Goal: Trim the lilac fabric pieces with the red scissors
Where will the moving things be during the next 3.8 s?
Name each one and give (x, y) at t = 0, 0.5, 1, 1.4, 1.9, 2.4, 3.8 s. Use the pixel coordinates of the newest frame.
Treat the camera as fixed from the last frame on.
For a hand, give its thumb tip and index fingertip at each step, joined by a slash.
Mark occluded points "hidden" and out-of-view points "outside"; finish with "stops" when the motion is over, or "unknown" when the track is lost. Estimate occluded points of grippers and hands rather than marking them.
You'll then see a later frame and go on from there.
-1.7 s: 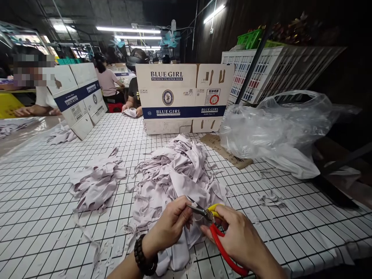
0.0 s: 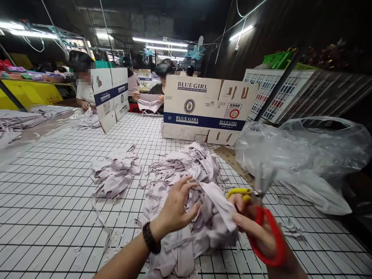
red and yellow scissors: (259, 209) (293, 187) (197, 189) (202, 195) (202, 216) (212, 228) (204, 240)
lilac fabric piece: (219, 208) (235, 224) (183, 215) (186, 216) (184, 225) (191, 228) (187, 231)
left hand: (201, 205)/(203, 191) (200, 215)/(198, 223) (173, 226)/(177, 234) (178, 223)/(183, 231) (180, 219)/(186, 225) (182, 220)/(188, 229) (182, 223)/(185, 238)
right hand: (230, 209)/(238, 212) (255, 190)/(267, 190) (194, 199)/(194, 193) (198, 203)/(200, 197) (186, 214)/(194, 215) (194, 234)/(203, 229) (194, 239)/(211, 245)

